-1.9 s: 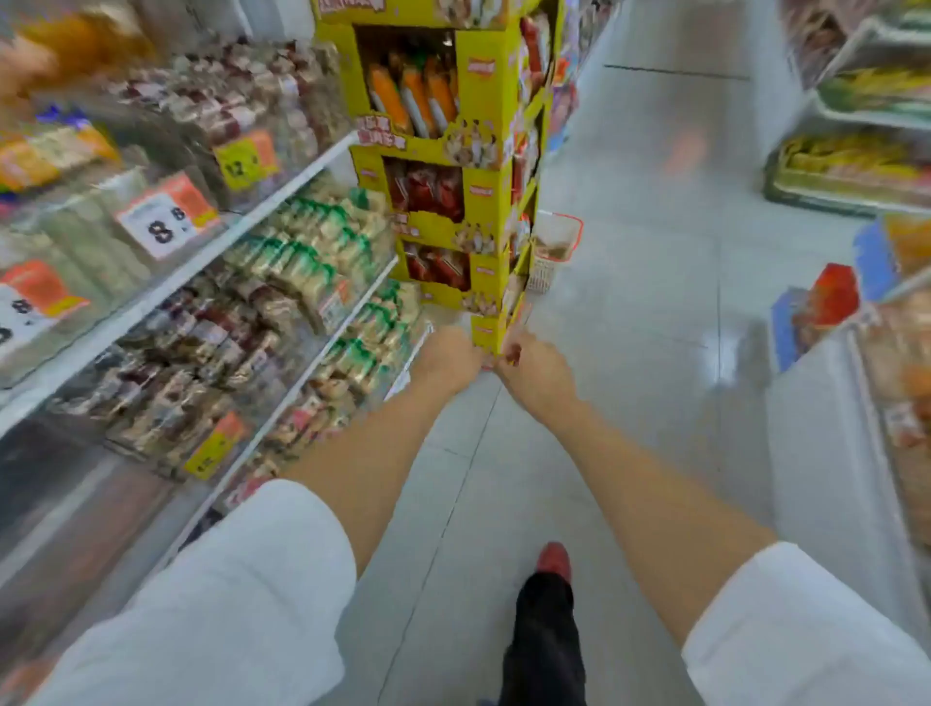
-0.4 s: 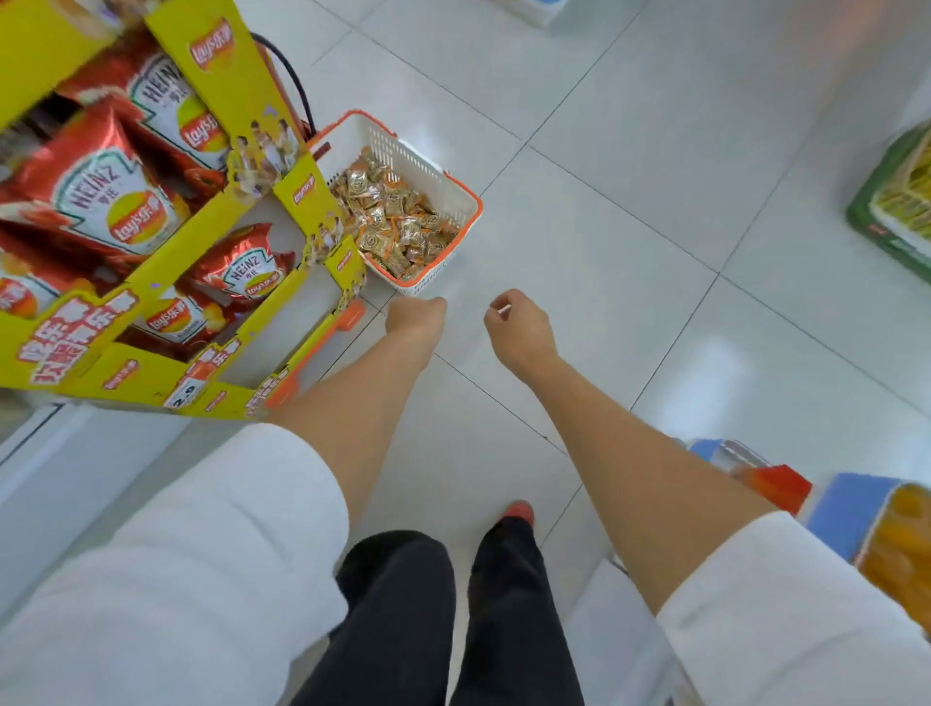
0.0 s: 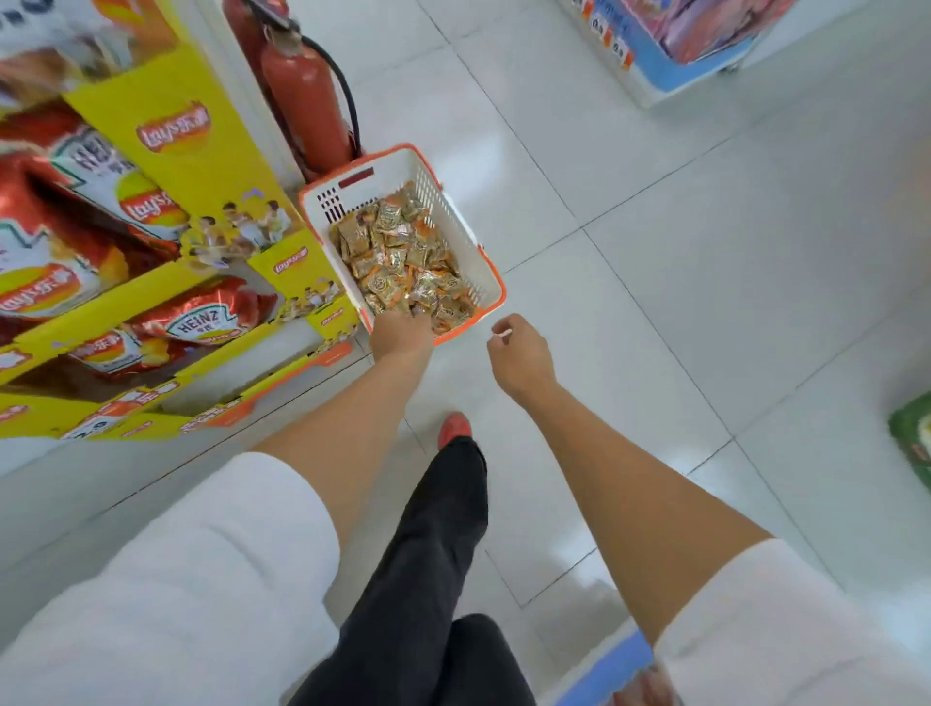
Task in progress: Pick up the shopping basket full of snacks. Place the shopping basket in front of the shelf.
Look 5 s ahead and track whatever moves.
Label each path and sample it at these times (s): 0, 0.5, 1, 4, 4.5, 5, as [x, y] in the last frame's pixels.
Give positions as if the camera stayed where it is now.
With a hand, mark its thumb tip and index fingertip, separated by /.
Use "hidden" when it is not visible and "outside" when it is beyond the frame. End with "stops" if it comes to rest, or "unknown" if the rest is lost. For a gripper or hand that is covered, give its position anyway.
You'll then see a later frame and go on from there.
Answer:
white shopping basket with orange rim: [403, 246] [403, 246] [403, 246] hidden outside outside
left hand: [416, 319]/[423, 334] [374, 234]/[359, 251] [367, 268]/[322, 277] unknown
right hand: [499, 336]/[496, 331] [475, 214]/[471, 202] [460, 240]/[468, 232] unknown

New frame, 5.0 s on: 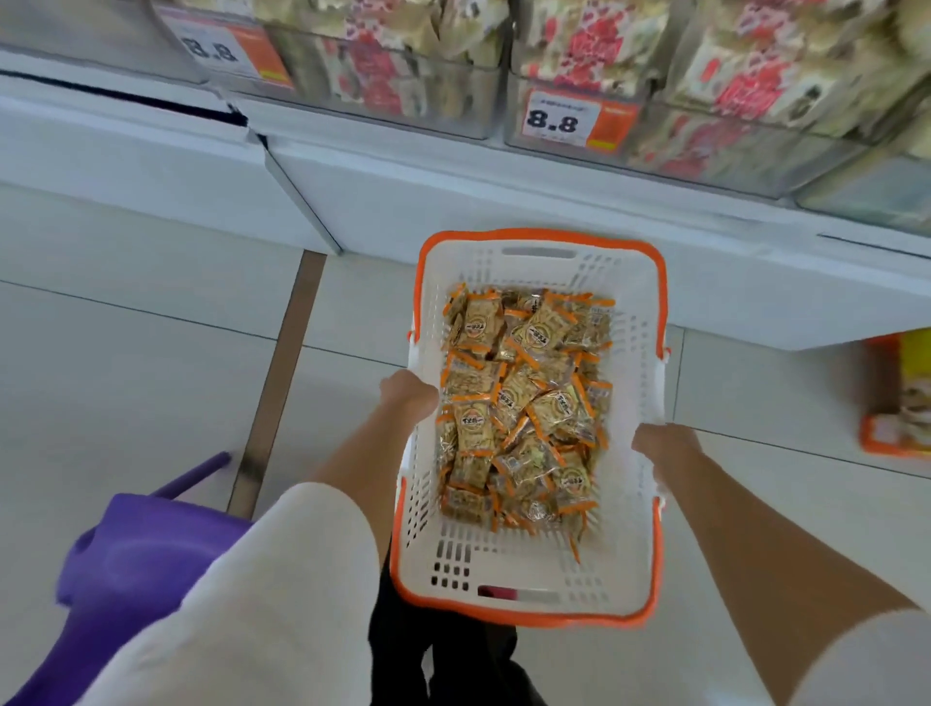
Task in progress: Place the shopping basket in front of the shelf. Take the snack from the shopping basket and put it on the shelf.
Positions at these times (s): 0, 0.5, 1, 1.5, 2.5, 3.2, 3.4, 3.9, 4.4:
small gold snack packet with orange ends: hidden hidden hidden hidden [550, 337] [550, 337] [547, 334] [558, 327] [558, 155]
left hand: [417, 404]/[407, 396] [430, 401]/[427, 394] [440, 366]/[437, 365] [460, 316]/[469, 326] [500, 307]/[507, 314] [509, 302]/[517, 308] [508, 300]/[514, 305] [547, 292]/[578, 269] [555, 140]/[554, 157]
right hand: [644, 447]/[652, 455] [626, 458]/[631, 462] [632, 438]/[651, 406] [644, 388]/[636, 373] [560, 377]/[560, 376] [542, 361]/[553, 363] [544, 362]/[564, 368] [603, 314]/[587, 305] [565, 193]/[571, 161]

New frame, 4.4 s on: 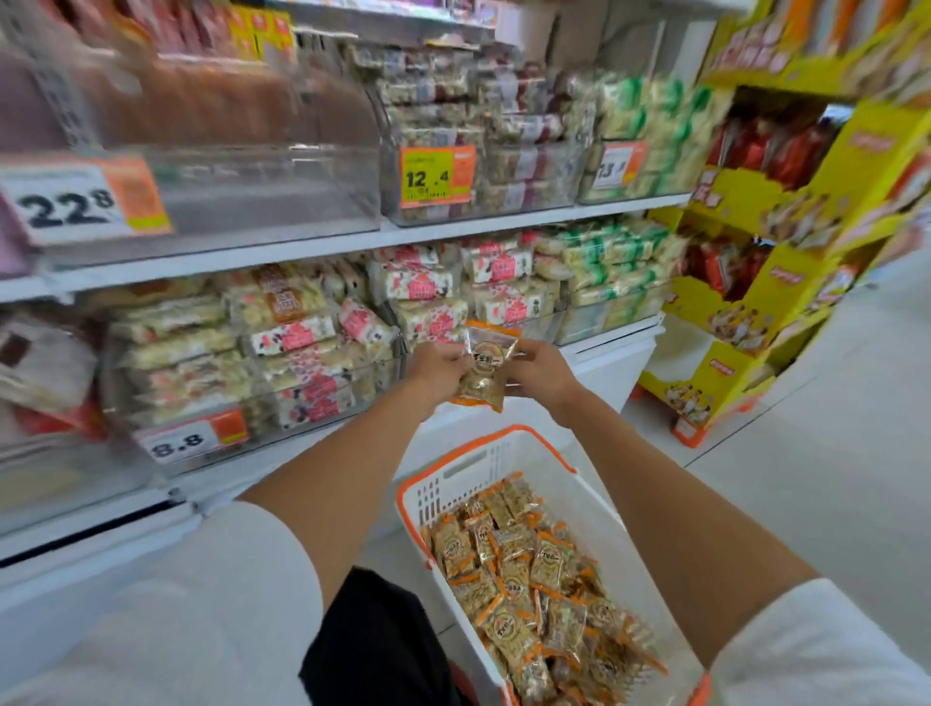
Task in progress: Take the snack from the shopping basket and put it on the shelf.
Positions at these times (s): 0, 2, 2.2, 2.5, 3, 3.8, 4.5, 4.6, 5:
small gold snack packet with orange ends: [484, 364] [111, 143] [102, 141] stops
left hand: [471, 362]/[475, 370] [64, 110]/[75, 98] [61, 114]/[74, 96] [80, 110]/[70, 93] [78, 110]/[74, 91] [308, 126]/[303, 131] [465, 474]/[463, 473] [458, 485]/[457, 485] [435, 492]/[437, 488]
right hand: [497, 378]/[490, 364] [136, 170]/[157, 174] [144, 176]/[143, 167] [150, 163]/[145, 160] [156, 146]/[163, 144] [315, 121]/[310, 122] [494, 497]/[492, 496] [495, 521]/[492, 523] [460, 549]/[467, 568]

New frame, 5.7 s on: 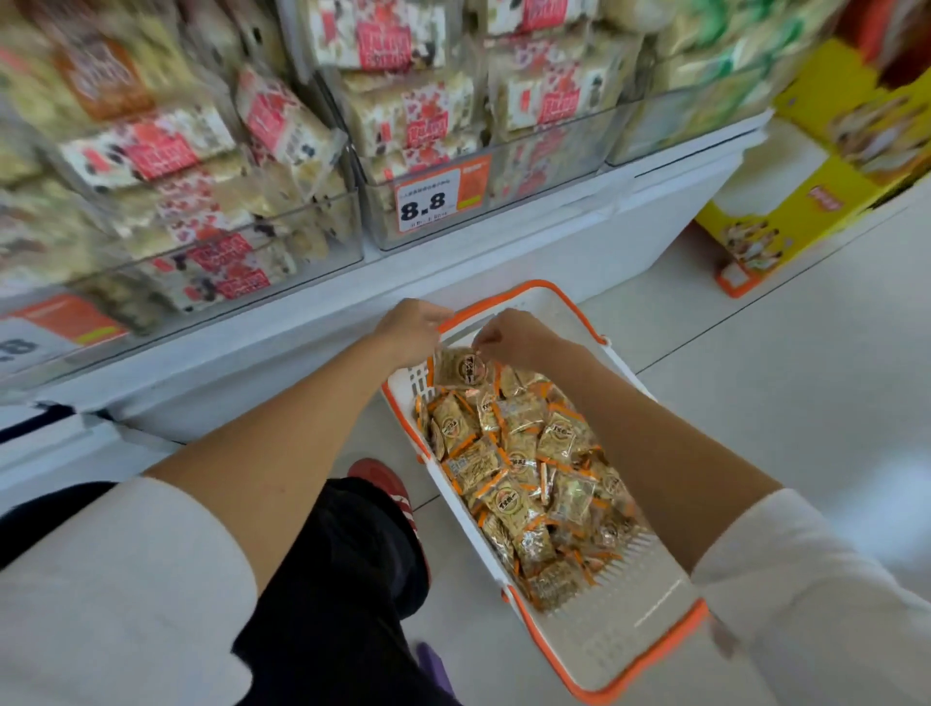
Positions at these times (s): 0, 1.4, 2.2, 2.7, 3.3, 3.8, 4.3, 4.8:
small gold snack packet with orange ends: [464, 368] hidden outside outside outside outside hidden hidden
right hand: [487, 348]/[481, 356] outside outside outside outside outside [451, 333]/[450, 333] [496, 449]/[506, 443]

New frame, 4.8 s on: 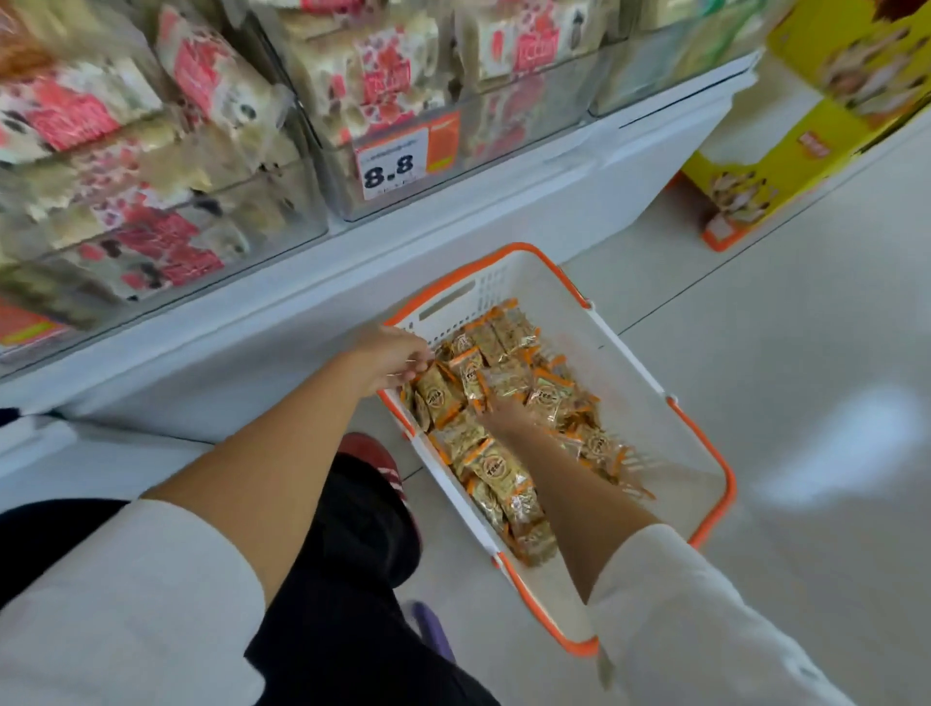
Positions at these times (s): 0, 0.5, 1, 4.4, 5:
small gold snack packet with orange ends: hidden [458, 434] [456, 317] hidden hidden
left hand: [428, 357]/[427, 351] [430, 359]/[431, 351] [446, 300]/[447, 304] unknown
right hand: [481, 419]/[491, 412] [466, 433]/[477, 436] [469, 354]/[456, 320] unknown

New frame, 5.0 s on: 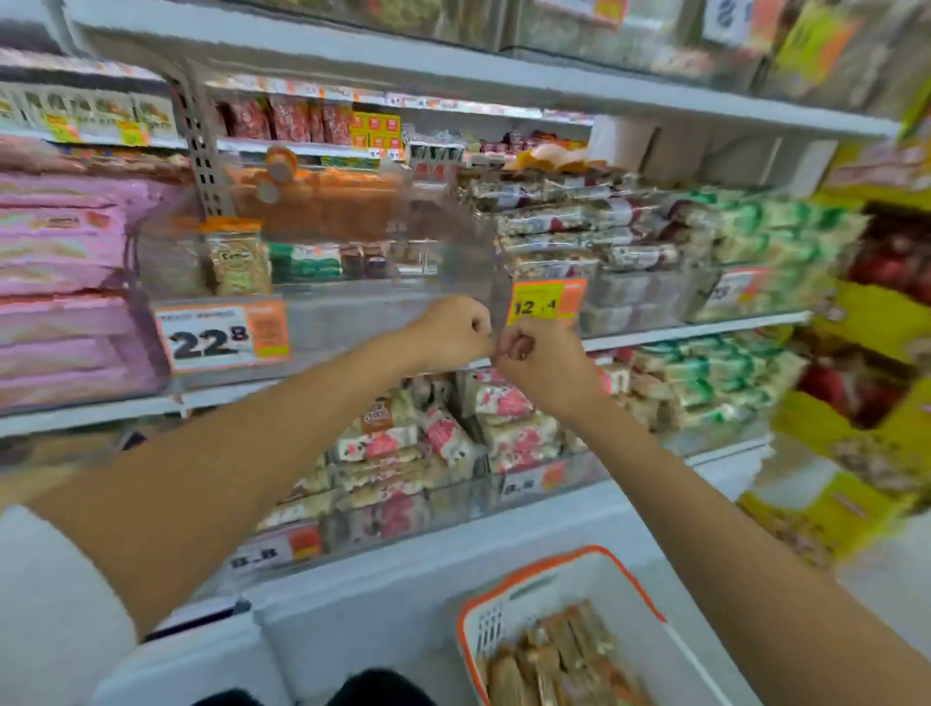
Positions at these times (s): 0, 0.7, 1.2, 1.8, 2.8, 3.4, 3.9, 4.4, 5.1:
small gold snack packet with orange ends: hidden outside outside [558, 622] [378, 248] [250, 234] [229, 264] stops
left hand: [484, 350]/[469, 347] [545, 618]/[545, 626] [528, 649]/[529, 658] [537, 596]/[540, 586] [383, 217]/[379, 228] [236, 214]/[231, 211] [208, 231]/[215, 219] [196, 230]/[207, 225] [440, 304]/[439, 311]
right hand: [502, 364]/[503, 364] [570, 661]/[567, 657] outside [558, 620]/[572, 637] [392, 284]/[416, 285] [268, 270]/[293, 267] [249, 291]/[266, 276] [262, 288]/[264, 277] [449, 312]/[446, 304]

